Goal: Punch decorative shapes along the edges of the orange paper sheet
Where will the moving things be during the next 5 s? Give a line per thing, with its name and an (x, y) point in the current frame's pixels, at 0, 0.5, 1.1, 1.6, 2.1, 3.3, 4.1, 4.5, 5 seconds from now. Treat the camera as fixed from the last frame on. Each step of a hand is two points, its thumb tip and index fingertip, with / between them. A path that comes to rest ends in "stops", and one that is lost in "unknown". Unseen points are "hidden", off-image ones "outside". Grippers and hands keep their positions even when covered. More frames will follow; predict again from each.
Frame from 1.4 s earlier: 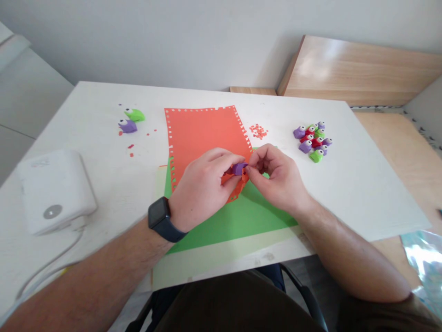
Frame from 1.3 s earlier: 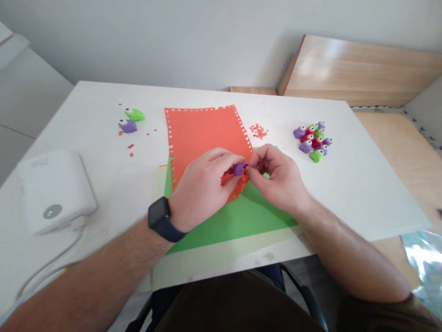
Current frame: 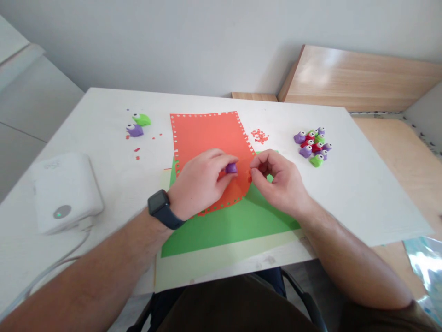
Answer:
left hand: (230, 170)/(236, 164) (230, 173)/(236, 162) (233, 172)/(235, 165) (243, 177)/(241, 167) (243, 177)/(242, 167) (245, 179)/(244, 172) (244, 175)/(241, 166) (247, 180)/(244, 171) (245, 176)/(241, 165)
right hand: (253, 174)/(253, 170) (253, 174)/(251, 173) (254, 174)/(252, 173) (251, 176)/(249, 173) (252, 177)/(247, 170) (251, 178)/(241, 177) (252, 175)/(240, 172) (252, 177)/(243, 177) (257, 172)/(251, 164)

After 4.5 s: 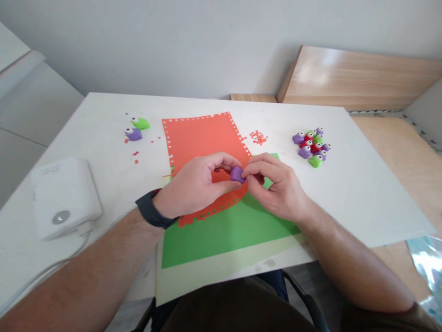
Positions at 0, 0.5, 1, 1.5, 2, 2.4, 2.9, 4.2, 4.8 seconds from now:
orange paper sheet: (205, 164) (202, 161) (199, 157) (205, 161) stops
left hand: (245, 182)/(242, 173) (243, 178)/(239, 167) (241, 175)/(237, 166) (242, 177)/(240, 168) (242, 181)/(245, 171) stops
right hand: (250, 179)/(241, 180) (255, 174)/(249, 166) (254, 175)/(249, 172) (244, 177)/(248, 171) (242, 181)/(253, 177) (241, 182)/(255, 177) (244, 182)/(256, 178) (249, 184)/(253, 182) (251, 181)/(248, 179)

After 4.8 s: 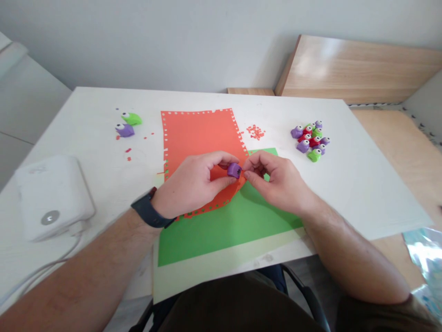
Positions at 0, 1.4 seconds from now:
purple craft punch: (234, 171) (216, 168)
left hand: (242, 177)/(240, 169) (242, 167)/(238, 172)
right hand: (248, 177)/(245, 175) (236, 180)/(238, 161)

